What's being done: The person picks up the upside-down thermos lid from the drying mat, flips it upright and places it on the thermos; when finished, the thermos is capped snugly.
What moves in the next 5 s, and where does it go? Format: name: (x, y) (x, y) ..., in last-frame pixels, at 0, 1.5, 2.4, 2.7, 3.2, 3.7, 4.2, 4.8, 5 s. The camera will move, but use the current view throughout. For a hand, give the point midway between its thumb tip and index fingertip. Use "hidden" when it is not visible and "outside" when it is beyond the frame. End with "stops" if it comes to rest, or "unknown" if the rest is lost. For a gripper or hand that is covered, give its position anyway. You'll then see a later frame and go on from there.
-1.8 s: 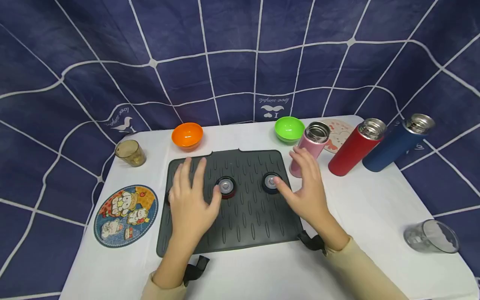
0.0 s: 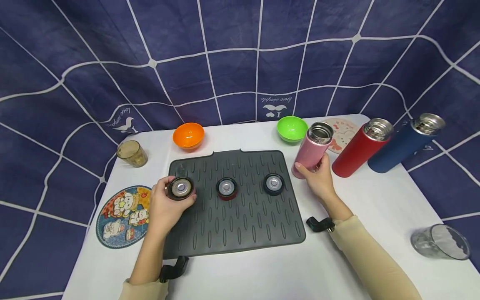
pink thermos lid with steel top: (181, 188) (323, 126) stops
left hand: (180, 188) (330, 123) (325, 127) (324, 126) (323, 126) (324, 128) (324, 127) stops

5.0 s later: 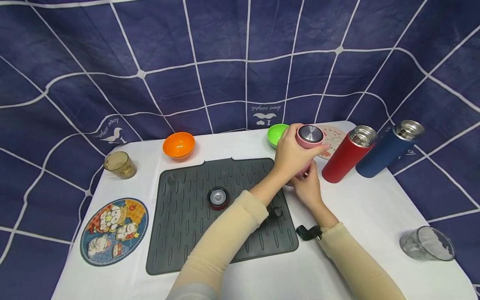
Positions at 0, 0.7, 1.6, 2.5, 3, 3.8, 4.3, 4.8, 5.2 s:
left hand: (316, 134) (308, 135) stops

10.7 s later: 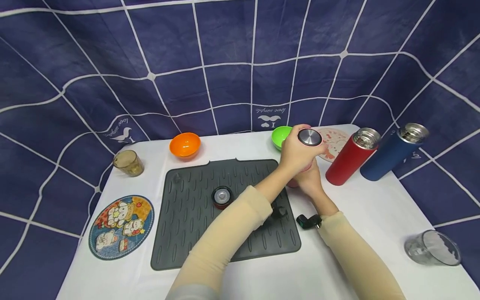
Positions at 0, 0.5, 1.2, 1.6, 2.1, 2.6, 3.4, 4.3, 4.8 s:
red thermos lid with steel top: (222, 197) (222, 197) (222, 197) (222, 197) (222, 197) (222, 197) (221, 194) (296, 179) (361, 150)
left hand: (319, 135) (319, 140) (314, 133) (268, 152) (214, 188) (219, 197) (221, 196) (304, 179) (372, 149)
right hand: (293, 160) (291, 164) (295, 158) (321, 169) (362, 166) (351, 156) (349, 156) stops

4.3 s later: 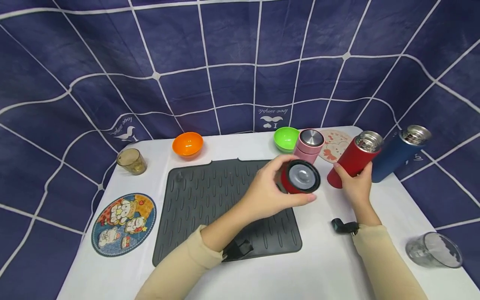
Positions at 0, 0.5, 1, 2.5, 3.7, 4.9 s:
red thermos lid with steel top: (299, 178) (363, 151) (374, 139) stops
left hand: (307, 178) (374, 149) (379, 137) (375, 135) (370, 134) (369, 136)

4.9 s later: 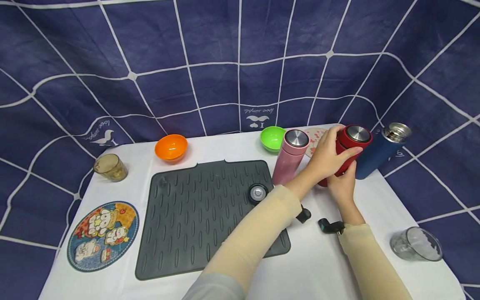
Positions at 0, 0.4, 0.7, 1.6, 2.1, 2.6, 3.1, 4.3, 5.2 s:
left hand: (353, 136) (354, 137) (350, 133) (356, 134) (355, 135) (353, 137) (361, 140) (362, 143) (359, 136)
right hand: (336, 159) (336, 159) (335, 159) (335, 160) (336, 159) (334, 160) (331, 161) (329, 163) (328, 166)

